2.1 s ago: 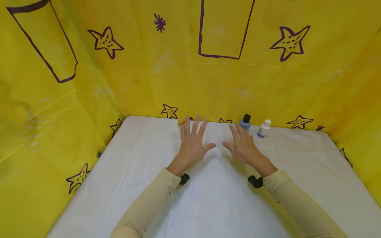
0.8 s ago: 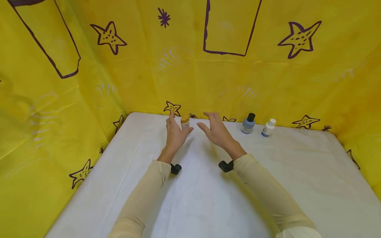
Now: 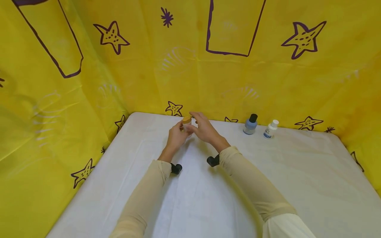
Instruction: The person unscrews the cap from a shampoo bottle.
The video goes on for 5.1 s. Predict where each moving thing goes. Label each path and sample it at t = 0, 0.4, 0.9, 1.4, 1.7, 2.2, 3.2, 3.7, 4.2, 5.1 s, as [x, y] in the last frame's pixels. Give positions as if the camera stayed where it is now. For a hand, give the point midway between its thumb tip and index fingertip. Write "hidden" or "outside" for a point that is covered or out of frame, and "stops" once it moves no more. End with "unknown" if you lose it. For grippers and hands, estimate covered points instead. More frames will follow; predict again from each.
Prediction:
small white shampoo bottle: [186, 127] [187, 128] [189, 128] [193, 129] [199, 131] [207, 132] [224, 134] [223, 135] [223, 135] [224, 138]
orange bottle cap: [186, 120] [187, 120] [190, 121] [197, 123] [204, 125] [212, 126] [232, 126] [230, 128] [230, 129] [232, 131]
left hand: [186, 125] [188, 128] [190, 129] [195, 132] [200, 135] [207, 137] [227, 139] [226, 141] [228, 141] [229, 143]
right hand: [186, 119] [184, 120] [187, 121] [193, 123] [199, 123] [211, 123] [227, 125] [226, 126] [226, 129] [227, 132]

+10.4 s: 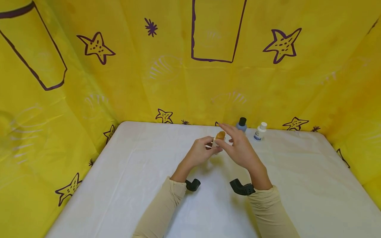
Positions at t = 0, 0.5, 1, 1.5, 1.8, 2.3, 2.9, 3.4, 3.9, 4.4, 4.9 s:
small white shampoo bottle: [215, 143] [216, 144] [217, 145] [218, 146] [215, 143] [198, 129] [178, 126] [176, 130] [175, 133] stops
orange bottle cap: [220, 136] [222, 137] [222, 138] [223, 138] [223, 132] [216, 130] [191, 136] [187, 142] [187, 145] stops
left hand: [219, 150] [220, 150] [220, 151] [220, 152] [218, 146] [200, 130] [178, 124] [175, 128] [174, 130] [174, 131] [173, 123]
right hand: [216, 134] [218, 136] [217, 136] [218, 138] [219, 133] [213, 131] [189, 138] [187, 144] [187, 147] [187, 147] [194, 144]

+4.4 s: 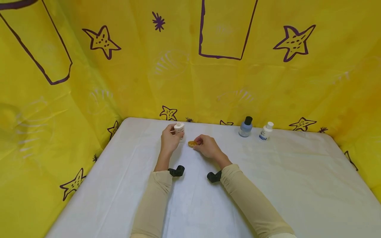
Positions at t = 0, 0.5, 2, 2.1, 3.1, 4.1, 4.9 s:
left hand: [178, 129] [178, 121] [235, 125] [237, 124] [248, 126] [246, 129] [244, 135]
right hand: [192, 145] [199, 142] [250, 125] [251, 123] [248, 120] [243, 122] [240, 125]

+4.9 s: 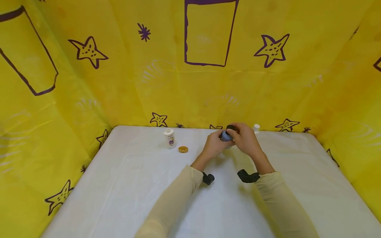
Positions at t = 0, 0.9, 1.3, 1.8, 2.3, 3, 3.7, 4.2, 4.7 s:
blue bottle: [226, 136] [219, 147] stops
black bottle cap: [231, 128] [222, 139] stops
left hand: [232, 137] [226, 148] [226, 149] stops
right hand: [227, 128] [218, 140] [218, 141] [218, 144] [219, 141] [218, 140] [220, 142] [218, 140] [219, 139]

